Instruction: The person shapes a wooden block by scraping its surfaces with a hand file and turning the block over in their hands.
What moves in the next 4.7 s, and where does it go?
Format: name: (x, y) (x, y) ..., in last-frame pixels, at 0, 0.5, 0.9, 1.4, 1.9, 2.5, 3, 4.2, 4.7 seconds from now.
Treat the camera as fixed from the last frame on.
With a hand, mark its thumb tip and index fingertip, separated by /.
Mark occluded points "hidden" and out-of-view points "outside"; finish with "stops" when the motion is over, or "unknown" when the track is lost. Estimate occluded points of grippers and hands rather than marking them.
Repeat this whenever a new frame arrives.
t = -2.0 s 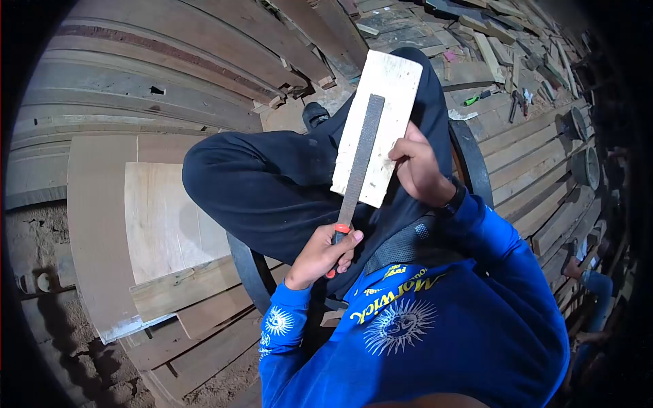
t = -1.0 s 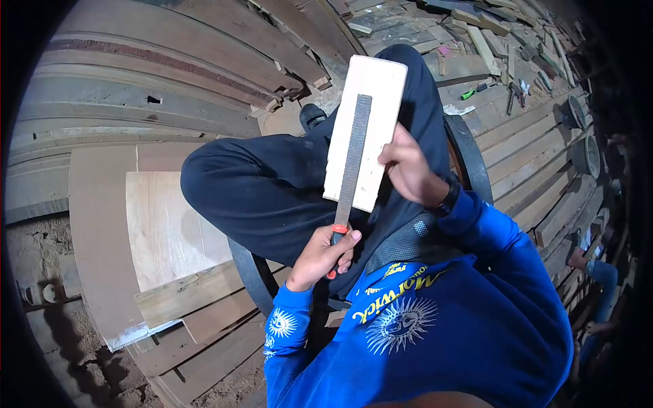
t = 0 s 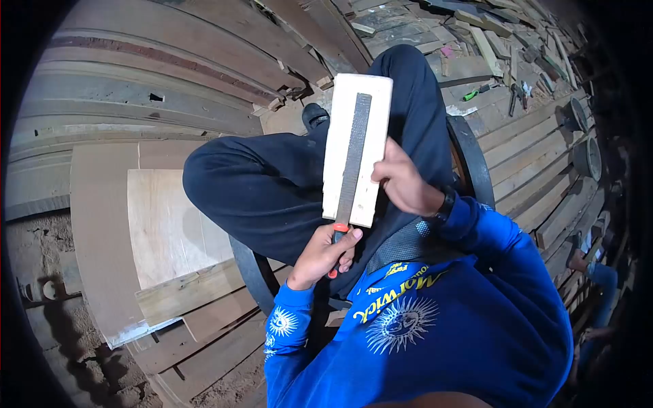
pale wooden block: (357, 149) (355, 153) (365, 137) (362, 141) (359, 145) (355, 153) (356, 151) (372, 125) (369, 130)
right hand: (376, 168)/(356, 130) (376, 170)/(355, 133) (382, 161)/(362, 123) (381, 163)/(359, 127) (379, 165)/(358, 131) (376, 169)/(353, 134) (378, 168)/(354, 132) (388, 150)/(369, 113) (387, 154)/(367, 118)

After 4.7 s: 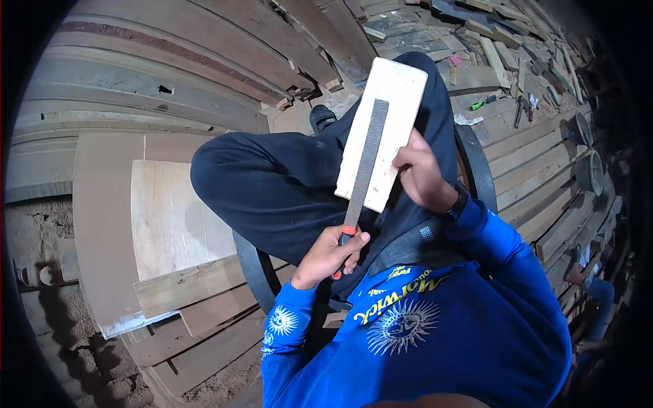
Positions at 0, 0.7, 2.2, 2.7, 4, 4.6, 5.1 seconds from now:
pale wooden block: (381, 134) (370, 149) (374, 143) (374, 143) (365, 153) (376, 155) (397, 147)
metal file with red and black handle: (360, 188) (359, 187) (358, 186) (358, 186) (354, 189) (367, 191) (376, 183)
left hand: (366, 231)/(358, 247) (365, 230)/(359, 246) (365, 228)/(355, 247) (364, 229)/(357, 245) (366, 231)/(361, 245) (374, 229)/(367, 239) (369, 216)/(373, 226)
right hand: (396, 158)/(379, 122) (390, 169)/(369, 131) (393, 164)/(374, 129) (394, 163)/(374, 129) (383, 177)/(367, 142) (371, 163)/(370, 142) (393, 153)/(386, 138)

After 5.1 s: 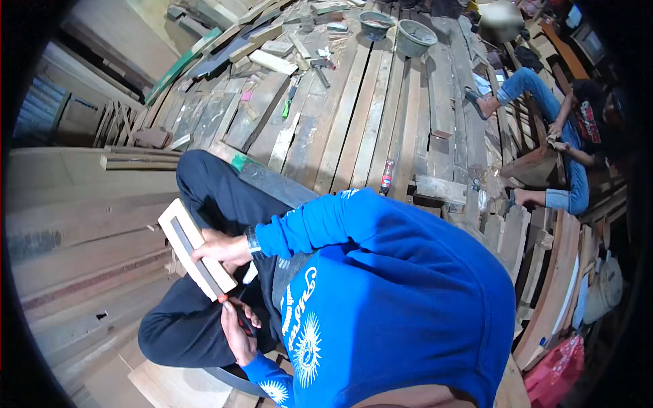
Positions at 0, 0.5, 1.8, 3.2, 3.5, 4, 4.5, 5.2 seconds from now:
pale wooden block: (197, 250) (195, 252) (195, 259) (194, 250) (192, 229) (192, 234) (193, 240) (194, 247)
left hand: (224, 301)/(239, 301) (227, 298)/(239, 302) (240, 304)/(244, 315) (241, 307)/(244, 316) (243, 307)/(246, 315) (242, 307)/(245, 312) (246, 309)/(247, 315) (248, 309)/(249, 312)
right hand: (193, 260)/(191, 249) (191, 256)/(191, 257) (192, 252)/(192, 256) (199, 253)/(195, 245) (196, 236)/(194, 229) (197, 239)/(194, 234) (198, 244)/(197, 241) (198, 249)/(194, 243)

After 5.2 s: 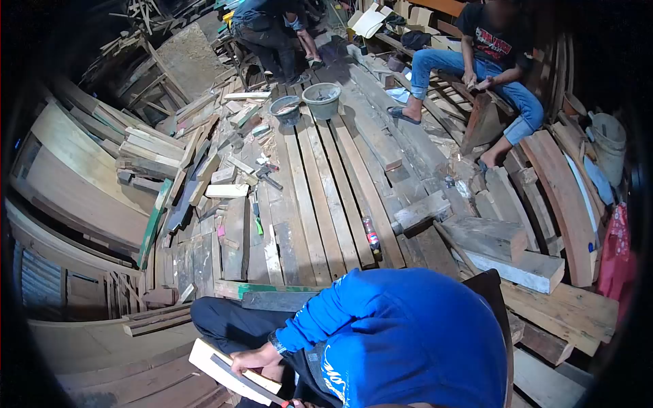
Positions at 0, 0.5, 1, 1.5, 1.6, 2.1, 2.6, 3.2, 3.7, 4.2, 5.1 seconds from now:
pale wooden block: (234, 373) (231, 374) (243, 363) (251, 365) stops
right hand: (238, 373)/(233, 371) (237, 375)/(233, 374) (258, 365)/(242, 364) (266, 364)/(256, 371) (266, 366)/(250, 368) (266, 365)/(259, 372) (264, 364)/(260, 372) (265, 367)/(253, 368) (267, 371)/(252, 369) (264, 370)/(246, 366) (260, 362)/(251, 364)

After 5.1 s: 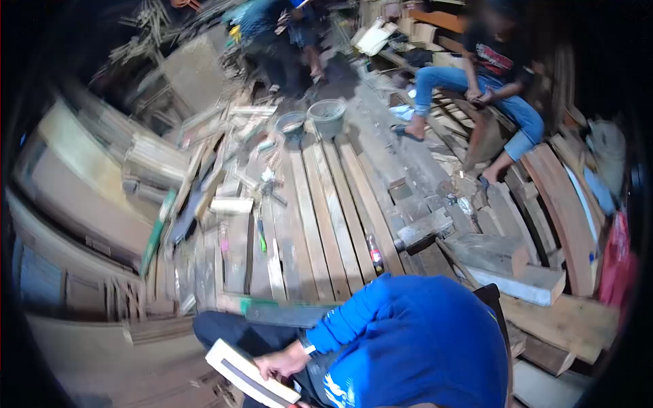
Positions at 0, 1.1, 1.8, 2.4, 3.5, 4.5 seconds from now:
pale wooden block: (251, 375) (247, 368) (251, 377) (237, 388) stops
metal file with red and black handle: (271, 394) (273, 394) (273, 396) (253, 402) (260, 407) (258, 398)
left hand: (306, 402)/(307, 404) (305, 404)/(306, 406) (301, 406)/(304, 407) outside outside outside
right hand: (262, 374)/(253, 375) (260, 370)/(247, 367) (261, 376)/(255, 377) (233, 375)/(230, 385) (235, 381)/(229, 385) (241, 378)/(233, 382)

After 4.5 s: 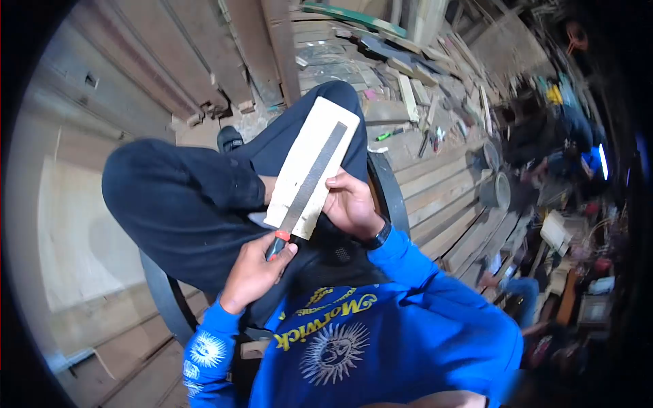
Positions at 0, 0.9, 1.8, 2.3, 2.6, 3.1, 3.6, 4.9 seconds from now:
pale wooden block: (311, 168) (413, 67) (304, 158) (317, 157) (317, 158) (321, 164) (320, 163) (315, 160)
metal file with red and black handle: (301, 200) (286, 188) (294, 193) stops
right hand: (334, 174)/(312, 157) (417, 84)/(427, 58) (333, 140)/(296, 151) (345, 137)/(307, 145) (338, 145)/(310, 149) (344, 154)/(310, 158) (343, 152)/(311, 155) (334, 153)/(306, 152)

